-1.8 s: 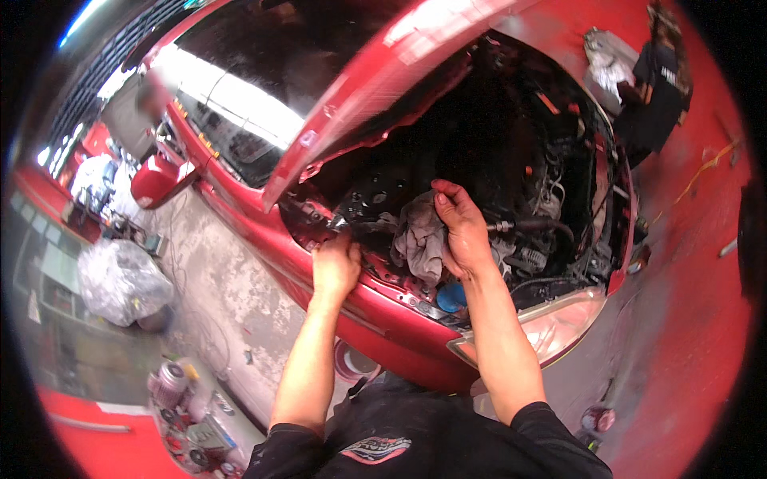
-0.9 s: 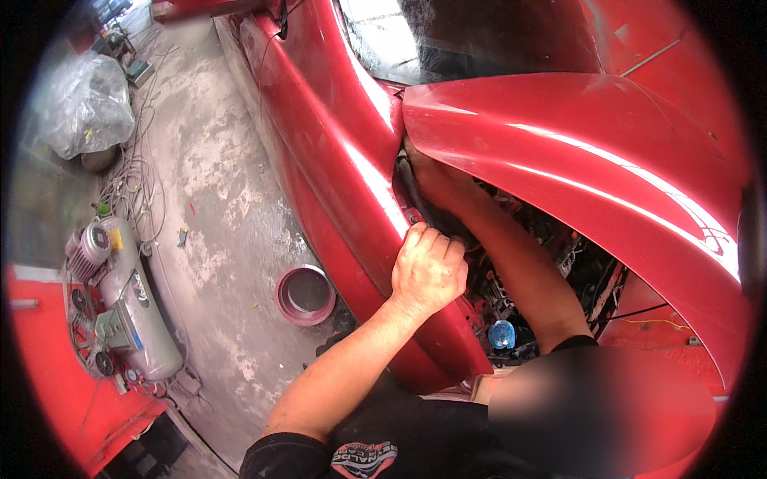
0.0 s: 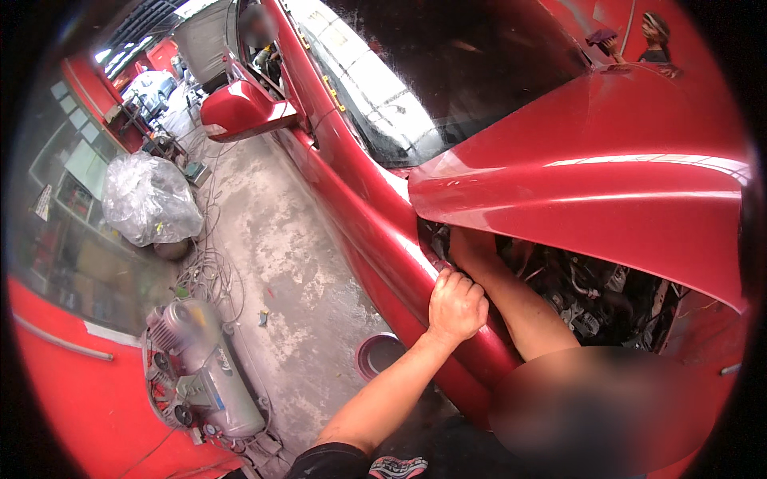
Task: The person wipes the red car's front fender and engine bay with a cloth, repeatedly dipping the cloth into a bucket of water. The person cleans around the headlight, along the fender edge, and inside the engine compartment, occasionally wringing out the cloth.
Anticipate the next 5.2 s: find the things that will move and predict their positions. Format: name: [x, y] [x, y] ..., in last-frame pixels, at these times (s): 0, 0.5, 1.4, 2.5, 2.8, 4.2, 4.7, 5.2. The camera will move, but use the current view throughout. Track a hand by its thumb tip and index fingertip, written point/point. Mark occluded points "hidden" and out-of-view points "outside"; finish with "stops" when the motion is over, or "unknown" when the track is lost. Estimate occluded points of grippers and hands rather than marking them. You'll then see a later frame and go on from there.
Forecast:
gray cleaning cloth: [440, 243] [594, 304] [319, 419] [453, 238] [457, 246] [466, 231] [466, 229] [478, 225]
left hand: [482, 293]/[477, 295] [483, 291]/[483, 274] [316, 400]/[333, 398] [296, 435]/[291, 426] [322, 457]/[317, 452] [320, 476]/[318, 471] [315, 464]/[311, 459] [309, 459]/[305, 451]
right hand: [455, 223]/[455, 209] [646, 293]/[648, 279] [303, 439]/[310, 414] [469, 230]/[464, 217] [471, 245]/[462, 236] [478, 244]/[467, 232] [477, 239]/[467, 233] [483, 256]/[464, 235]

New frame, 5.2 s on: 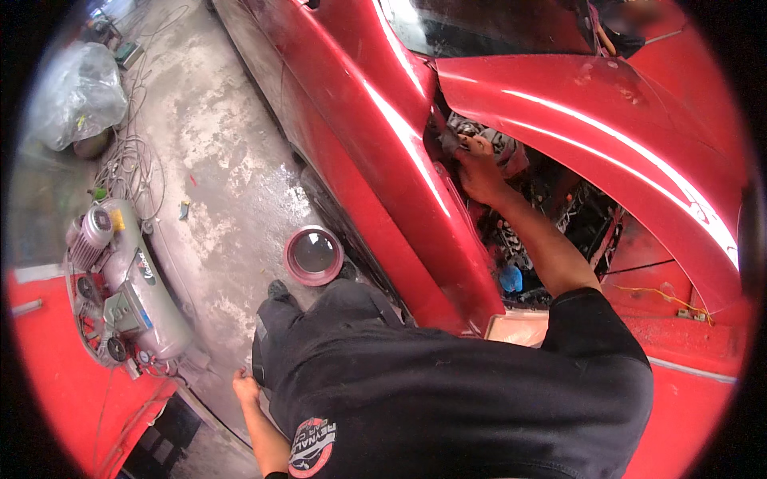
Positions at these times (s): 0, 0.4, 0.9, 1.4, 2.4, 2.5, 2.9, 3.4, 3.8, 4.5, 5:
gray cleaning cloth: [467, 137] [472, 138] [471, 139] [488, 138] [326, 324] [304, 294] [312, 248] [315, 254] [311, 271] [320, 270] [324, 277]
left hand: [251, 377]/[244, 366] [259, 360]/[252, 353] [241, 352]/[234, 344] [254, 379]/[252, 371] [247, 272]/[249, 267] [267, 290]/[268, 283] [276, 308]/[277, 303] [278, 314]/[279, 308] [304, 274]/[304, 254] [319, 271]/[312, 250] [320, 259]/[319, 264]
right hand: [464, 167]/[451, 142] [461, 165]/[448, 140] [456, 161]/[447, 137] [458, 145]/[448, 136] [360, 321]/[358, 327] [331, 298]/[327, 309] [316, 253]/[323, 251] [319, 251]/[323, 254] [329, 272]/[321, 271] [337, 274]/[327, 270] [336, 265]/[334, 267]

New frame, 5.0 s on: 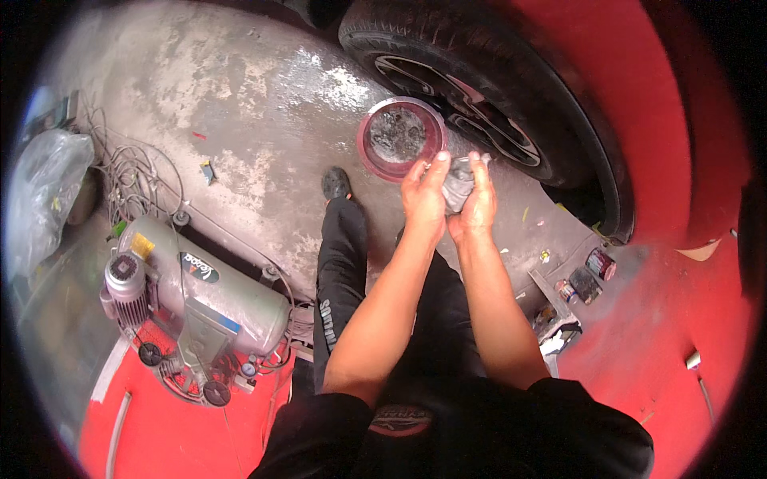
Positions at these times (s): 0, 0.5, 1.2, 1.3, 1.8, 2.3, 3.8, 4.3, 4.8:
gray cleaning cloth: [458, 182] [470, 239] [533, 312] [537, 317] [552, 336] [486, 350] hidden hidden hidden
left hand: [440, 155]/[439, 161] [501, 222]/[510, 227] [477, 197]/[468, 186] [480, 189]/[467, 176] [254, 330]/[247, 312] [199, 252]/[201, 250] [696, 338]/[694, 322] unknown
right hand: [474, 156]/[465, 159] [420, 298]/[411, 296] [376, 229]/[374, 212] [381, 239]/[375, 224] [552, 334]/[566, 326] [488, 351]/[503, 341] unknown

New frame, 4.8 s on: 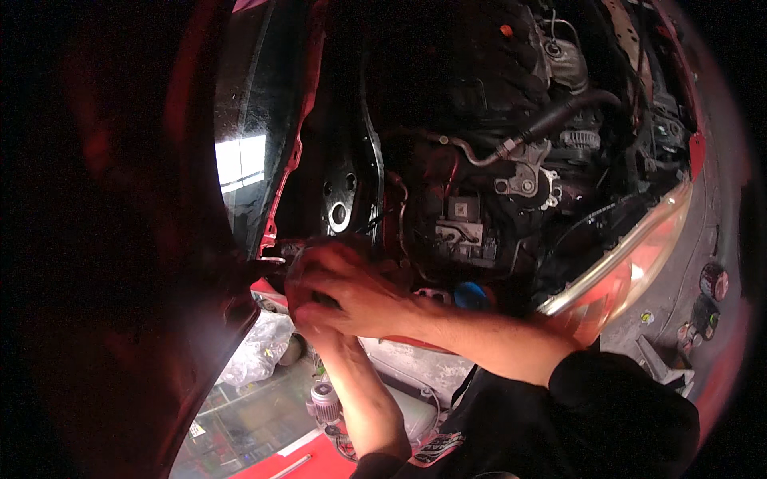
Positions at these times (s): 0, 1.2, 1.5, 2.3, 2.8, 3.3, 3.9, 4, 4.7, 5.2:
gray cleaning cloth: [321, 281] [365, 171] [360, 162] [363, 172] [361, 168] [364, 158] [363, 183] [363, 174] [353, 234] [325, 210]
left hand: [299, 288]/[302, 267] [357, 118]/[358, 103] [352, 101]/[351, 83] [354, 111]/[337, 99] [353, 95]/[336, 87] [354, 89]/[344, 85] [363, 135]/[342, 114] [360, 120]/[338, 107] [332, 177]/[328, 179] [275, 189]/[272, 193]
right hand: [305, 312]/[299, 283] [354, 221]/[351, 208] [354, 223]/[351, 211] [353, 224]/[349, 213] [351, 233]/[347, 224] [349, 224]/[347, 214] [356, 216]/[353, 209] [356, 222]/[352, 215] [352, 222]/[348, 204] [338, 273]/[325, 223]

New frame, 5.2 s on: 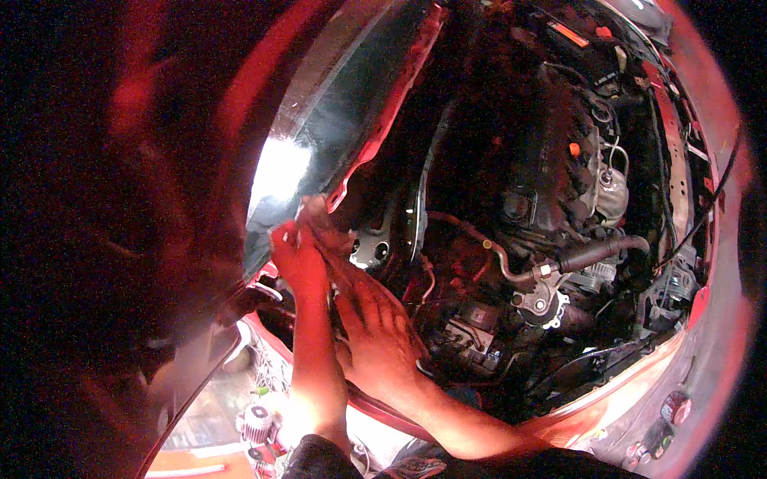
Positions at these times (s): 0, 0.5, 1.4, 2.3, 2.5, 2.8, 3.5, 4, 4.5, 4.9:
gray cleaning cloth: [348, 269] [365, 271] [367, 263] [368, 249] [367, 248] [371, 248] [368, 238] [360, 233] [377, 244] [377, 236]
left hand: [301, 224]/[296, 224] [338, 196]/[332, 197] [336, 193]/[341, 178] [342, 169]/[347, 164] [340, 169]/[344, 164] [342, 167]/[346, 161] [358, 131]/[357, 130] [357, 136]/[355, 132] [355, 139]/[354, 138] [354, 136]/[359, 131]
right hand: [342, 339]/[348, 287] [334, 345]/[340, 306] [339, 336]/[346, 303] [338, 333]/[344, 301] [340, 327]/[347, 296] [343, 327]/[351, 295] [368, 326]/[374, 302] [356, 324]/[360, 308] [400, 284]/[401, 274] [386, 284]/[389, 272]

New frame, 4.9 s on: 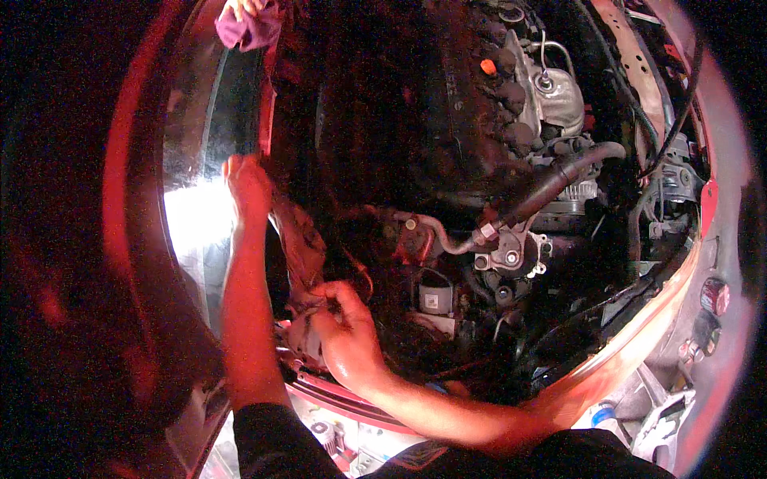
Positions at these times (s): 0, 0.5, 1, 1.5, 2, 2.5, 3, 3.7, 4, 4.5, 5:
gray cleaning cloth: [302, 257] [297, 241] [297, 233] [309, 250] [313, 260] [310, 276] [301, 291] [298, 299] stops
left hand: [255, 165]/[257, 158] [253, 151]/[255, 148] [254, 144]/[254, 142] [260, 183]/[257, 164] [255, 224]/[254, 205] [249, 256]/[250, 244] [244, 290]/[242, 279] [246, 287]/[240, 276] [253, 253]/[249, 244] [249, 245]/[248, 239] [251, 243]/[248, 236]
right hand: [310, 310]/[310, 297] [299, 324]/[304, 294] [303, 318]/[314, 279] [305, 336]/[302, 300] [307, 338]/[304, 303] [309, 348]/[303, 316] [308, 351]/[302, 328] [305, 364]/[295, 337] stops

